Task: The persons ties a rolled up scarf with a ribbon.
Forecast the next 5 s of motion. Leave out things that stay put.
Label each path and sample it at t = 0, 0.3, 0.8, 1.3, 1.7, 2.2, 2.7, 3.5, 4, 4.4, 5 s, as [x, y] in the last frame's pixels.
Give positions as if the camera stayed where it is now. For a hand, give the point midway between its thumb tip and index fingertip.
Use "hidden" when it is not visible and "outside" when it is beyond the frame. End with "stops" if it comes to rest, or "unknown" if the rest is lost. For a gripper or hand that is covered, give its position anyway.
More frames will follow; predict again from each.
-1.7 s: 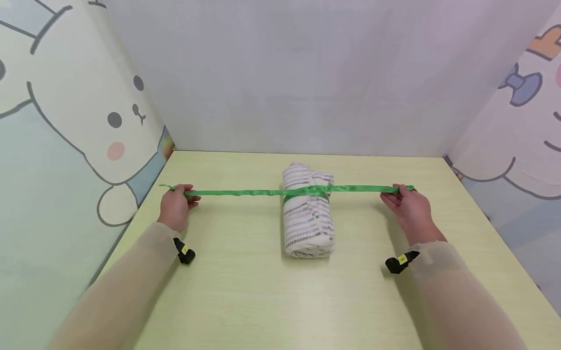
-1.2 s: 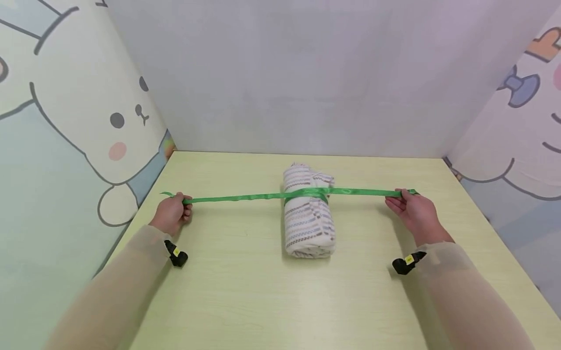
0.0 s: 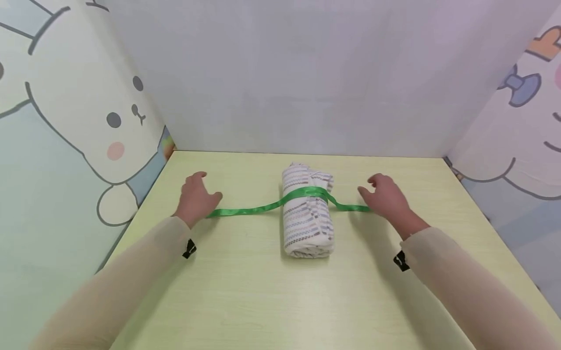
left hand: [210, 185] [260, 194] [286, 195] [287, 198] [285, 196] [281, 192] [280, 199] [264, 198] [247, 198] [233, 199] [222, 203]
right hand: [367, 186] [330, 186] [322, 192] [322, 192] [325, 189] [332, 190] [334, 195] [346, 194] [362, 195] [376, 197] [387, 202]

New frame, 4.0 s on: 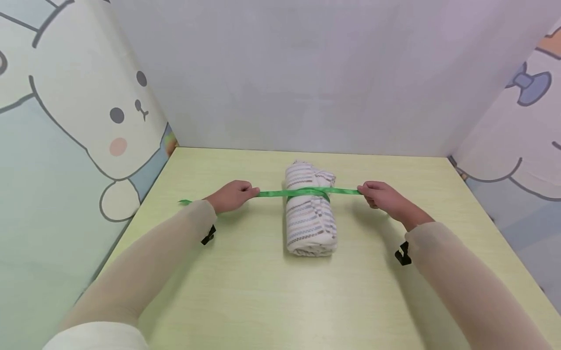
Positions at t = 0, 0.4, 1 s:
left hand: [250, 196] [237, 197] [225, 200]
right hand: [367, 194] [381, 196] [392, 201]

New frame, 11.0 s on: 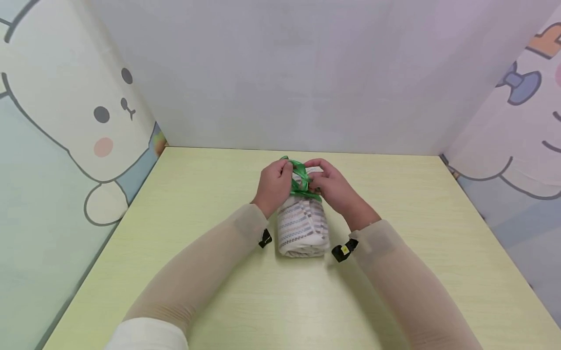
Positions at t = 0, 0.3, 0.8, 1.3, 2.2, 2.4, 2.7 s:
left hand: [290, 170] [294, 170] [299, 163] [300, 162] [282, 164] [281, 163] [279, 169]
right hand: [307, 173] [307, 172] [309, 167] [308, 168] [335, 170] [336, 170] [340, 173]

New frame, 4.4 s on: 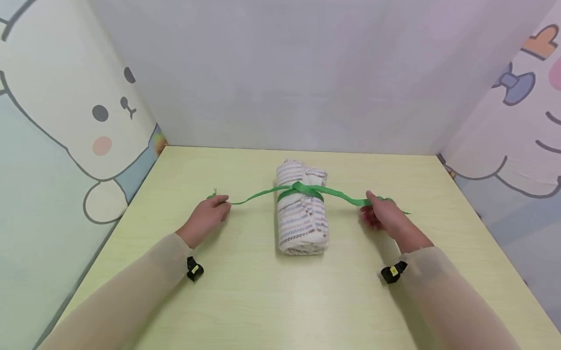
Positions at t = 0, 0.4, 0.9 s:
left hand: [226, 201] [241, 193] [282, 189]
right hand: [367, 205] [350, 199] [312, 187]

